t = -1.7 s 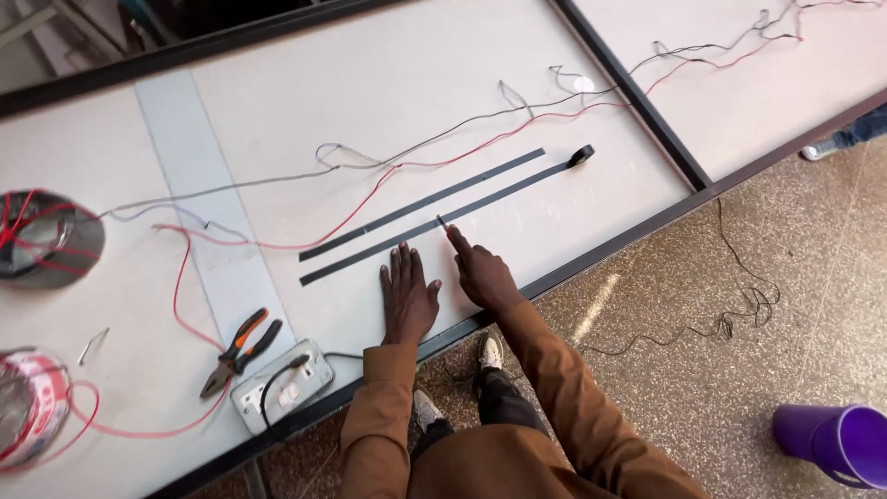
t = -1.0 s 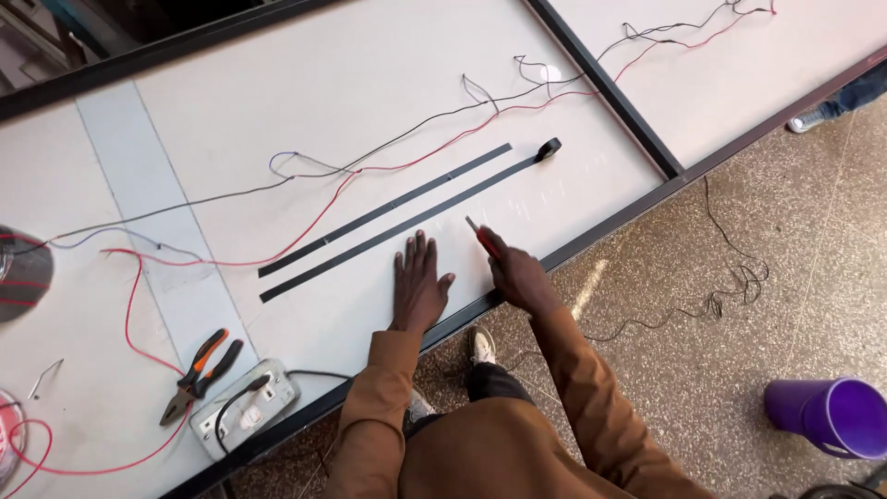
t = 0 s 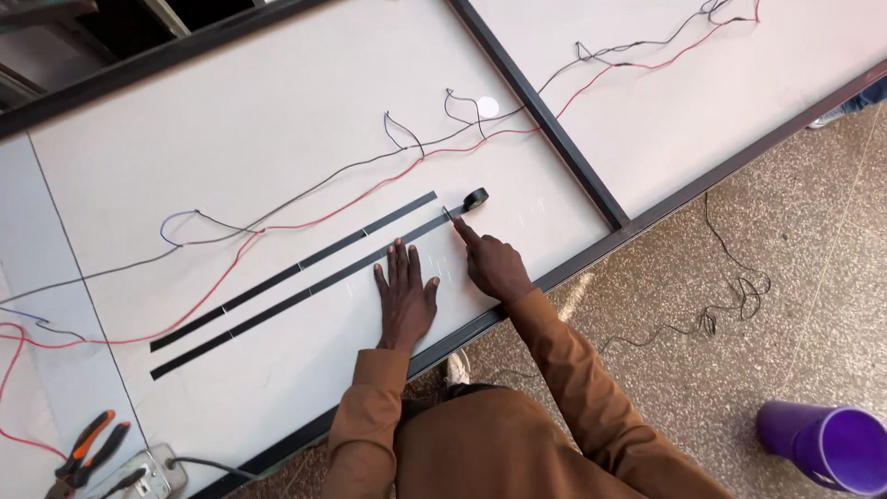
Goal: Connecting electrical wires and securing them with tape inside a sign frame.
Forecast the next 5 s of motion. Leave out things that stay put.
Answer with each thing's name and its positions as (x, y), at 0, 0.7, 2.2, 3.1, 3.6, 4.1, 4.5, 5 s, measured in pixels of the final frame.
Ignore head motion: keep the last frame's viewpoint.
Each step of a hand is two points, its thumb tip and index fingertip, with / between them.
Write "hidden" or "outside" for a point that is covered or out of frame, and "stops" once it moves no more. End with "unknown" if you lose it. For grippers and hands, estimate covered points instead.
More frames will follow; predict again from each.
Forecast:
red utility knife: (452, 219) (454, 269) (238, 377) stops
orange and black pliers: (85, 456) (85, 456) (85, 456) (85, 456) (85, 456) (101, 455) (7, 445) outside
long red wire: (11, 367) (11, 367) (11, 367) (11, 367) (11, 367) (11, 367) (11, 367) outside
left hand: (436, 278)/(412, 248) (432, 300)/(418, 272) outside outside outside outside outside outside
right hand: (471, 250)/(457, 223) (455, 289)/(452, 269) outside outside outside (102, 459)/(87, 439) outside outside

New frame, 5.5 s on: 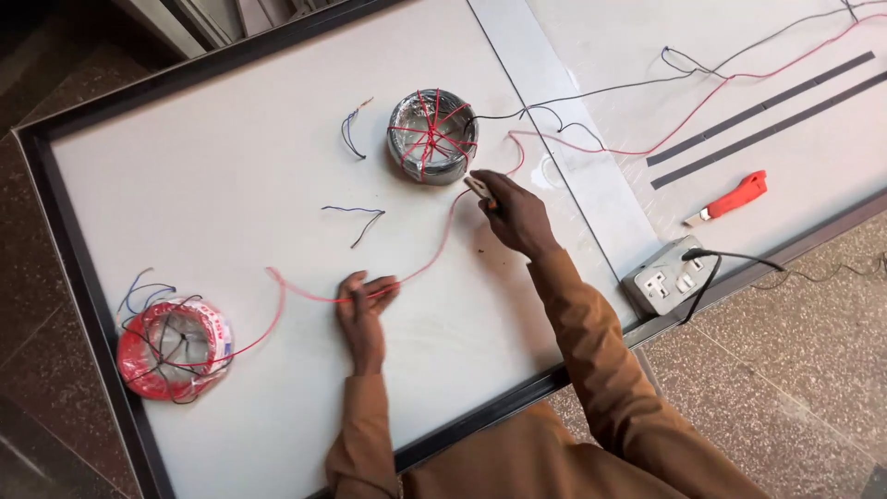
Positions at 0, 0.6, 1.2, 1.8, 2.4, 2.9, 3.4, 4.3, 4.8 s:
orange and black pliers: (484, 193) (513, 211) (566, 202) (545, 218) (558, 260) (550, 266) (544, 260) (539, 265) (541, 267)
long red wire: (395, 283) (461, 246) (479, 232) (456, 249) (461, 247) (464, 220) stops
left hand: (353, 282)/(364, 275) (427, 276)/(428, 263) (465, 232)/(482, 235) (371, 259)/(379, 257) (457, 244)/(468, 237) (492, 242)/(508, 232) (482, 240)/(500, 233) (475, 239)/(495, 235) (490, 235)/(499, 231)
right hand: (484, 205)/(474, 175) (501, 223)/(497, 212) (579, 171)/(564, 154) (548, 188)/(546, 189) (548, 240)/(572, 217) (528, 267)/(542, 242) (539, 284)/(526, 241) (530, 289)/(522, 246) (530, 291)/(521, 249)

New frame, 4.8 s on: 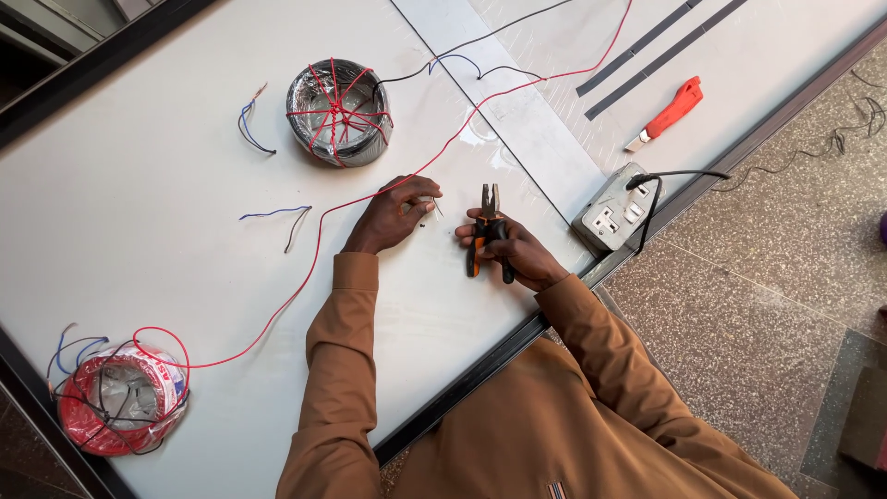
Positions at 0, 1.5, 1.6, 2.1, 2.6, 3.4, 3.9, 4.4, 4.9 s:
orange and black pliers: (489, 230) (452, 181) (450, 179) (457, 180) (535, 178) (458, 193) (444, 188) (438, 185) (447, 192)
left hand: (432, 207)/(441, 201) (442, 191)/(445, 196) (441, 189)/(447, 194) (443, 190)/(446, 191) (446, 184)/(433, 167) (441, 190)/(445, 193) (439, 196)/(443, 193) stops
right hand: (482, 257)/(467, 215) (469, 209)/(472, 193) (471, 211)/(472, 194) (464, 204)/(465, 186) (523, 196)/(523, 156) (471, 227)/(470, 201) (456, 218)/(460, 197) (450, 221)/(454, 187) (450, 215)/(455, 197)

